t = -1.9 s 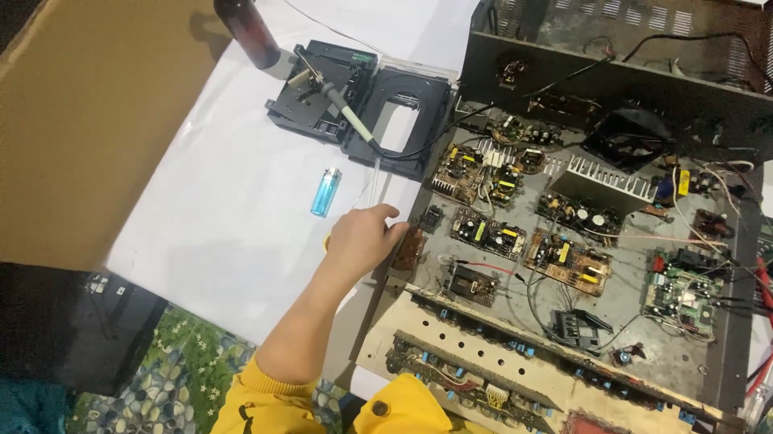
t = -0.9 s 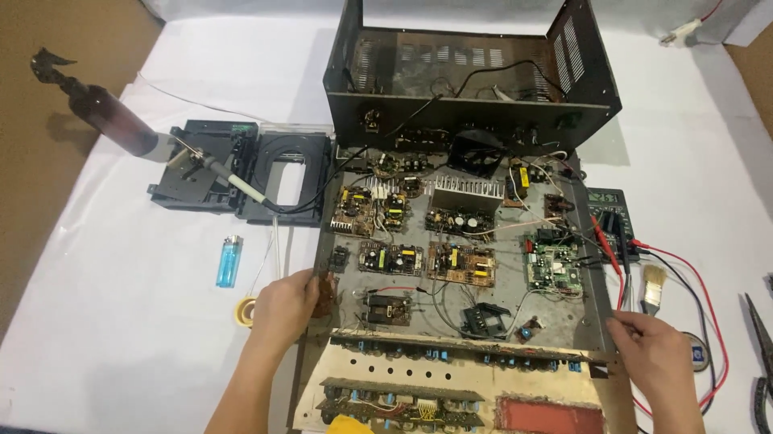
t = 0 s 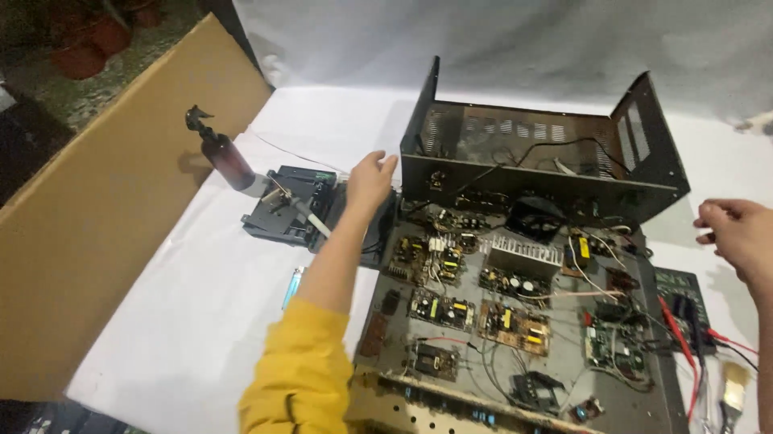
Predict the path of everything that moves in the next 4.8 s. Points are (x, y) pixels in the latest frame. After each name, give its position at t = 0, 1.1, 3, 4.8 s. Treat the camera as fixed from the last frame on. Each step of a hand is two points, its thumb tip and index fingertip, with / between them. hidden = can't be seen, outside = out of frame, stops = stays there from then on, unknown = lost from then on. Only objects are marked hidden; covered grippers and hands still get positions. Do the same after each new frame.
black vented metal cover: (531, 151) (533, 150) (533, 171) (533, 171)
left hand: (394, 156)/(383, 153) (401, 139)/(400, 159) (284, 415)/(288, 401) outside
right hand: (705, 207)/(698, 210) (688, 179)/(677, 189) outside unknown

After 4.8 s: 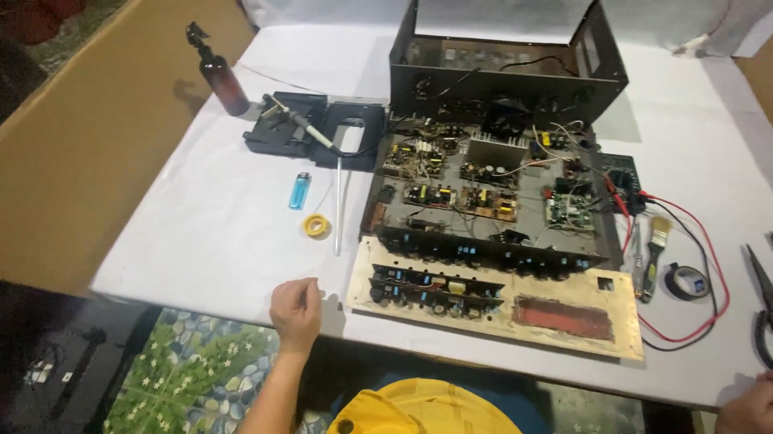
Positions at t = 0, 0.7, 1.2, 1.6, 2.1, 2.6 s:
left hand: (310, 285)/(316, 288) (308, 265)/(309, 263) (413, 209)/(411, 201) (422, 252)/(421, 239) (364, 194)/(364, 179) (329, 222)/(315, 215)

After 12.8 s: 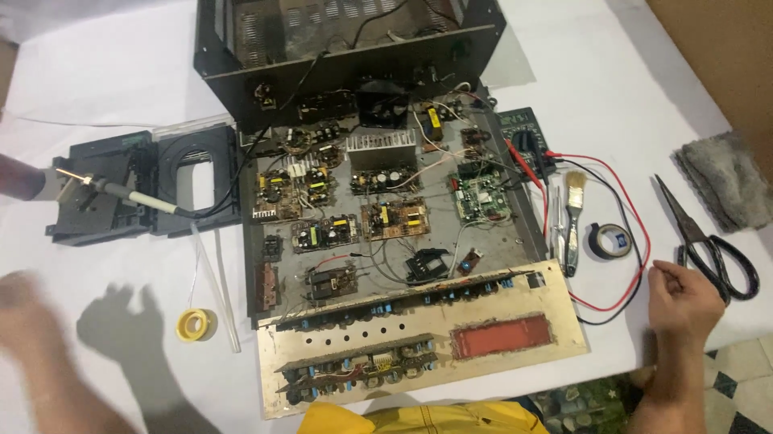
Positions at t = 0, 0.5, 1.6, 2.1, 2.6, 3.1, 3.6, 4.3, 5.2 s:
blue lighter: hidden (119, 269) (154, 296) (162, 295) (166, 296) (157, 300) (143, 300) (143, 300) (150, 300)
black electrical tape roll: (610, 241) (610, 241) (620, 231) (629, 231) (629, 231) hidden hidden hidden hidden
clear-handled screwdriver: (556, 229) (556, 229) (556, 229) (557, 219) (566, 230) (568, 240) (568, 240) hidden hidden
left hand: (23, 273)/(25, 271) (124, 278)/(112, 264) (146, 306)/(143, 305) (148, 309)/(148, 304) (151, 308)/(150, 303) (172, 290)/(172, 291) (328, 268)/(324, 254) (314, 280)/(311, 261) (156, 303)/(147, 298)
right hand: (660, 271)/(659, 264) (662, 271)/(664, 262) (626, 246)/(630, 237) (555, 241)/(563, 219) (565, 242)/(576, 245) (575, 198)/(583, 182) (497, 160)/(496, 152) (389, 150)/(374, 135) (409, 145)/(392, 131)

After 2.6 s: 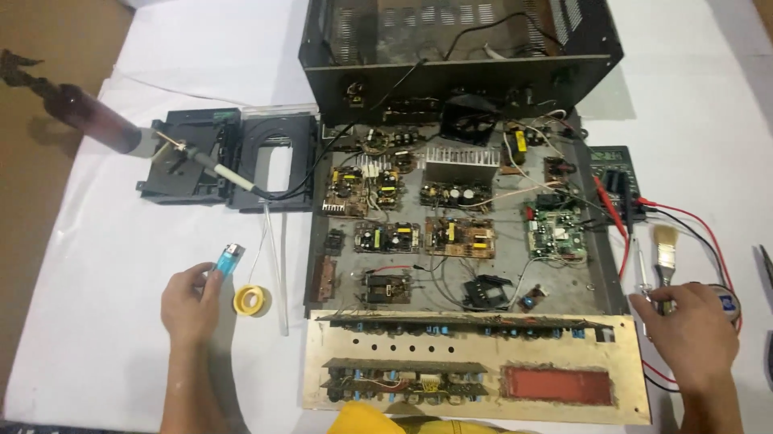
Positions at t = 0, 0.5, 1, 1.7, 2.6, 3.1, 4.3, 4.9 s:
blue lighter: (226, 264) (225, 269) (213, 267) (213, 267) (213, 268) (150, 232) outside outside
clear-handled screwdriver: (641, 283) (624, 300) stops
left hand: (214, 273)/(213, 268) (241, 264)/(241, 265) (389, 274)/(386, 258) (378, 285)/(375, 263) (221, 271)/(214, 264) (138, 209)/(134, 206) outside outside
right hand: (638, 297)/(649, 302) (665, 254)/(678, 239) (582, 197)/(582, 188) (468, 167)/(455, 148) (484, 162)/(468, 145) (470, 161)/(454, 146) (490, 159)/(444, 143) (475, 159)/(442, 149)

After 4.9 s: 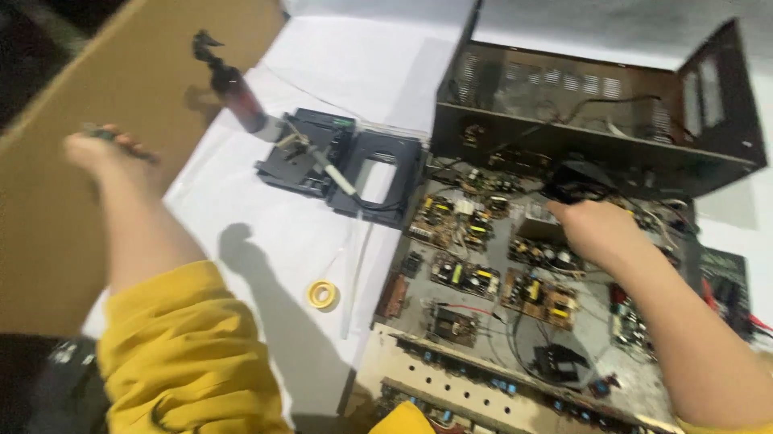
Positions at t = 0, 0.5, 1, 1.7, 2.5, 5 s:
blue lighter: (115, 141) (167, 180) (195, 199) (282, 259) stops
translucent hot glue stick: (354, 275) (354, 275) (354, 275) (354, 269) (541, 417) hidden
left hand: (88, 130)/(108, 129) (138, 171)/(157, 173) (256, 234)/(254, 218) (361, 256)/(355, 234) outside/(525, 412) (439, 352)/(443, 345)
right hand: (587, 228)/(551, 208) (599, 231)/(550, 200) (570, 233)/(551, 204) (644, 345)/(621, 292) (542, 430)/(546, 410) (646, 339)/(660, 362)

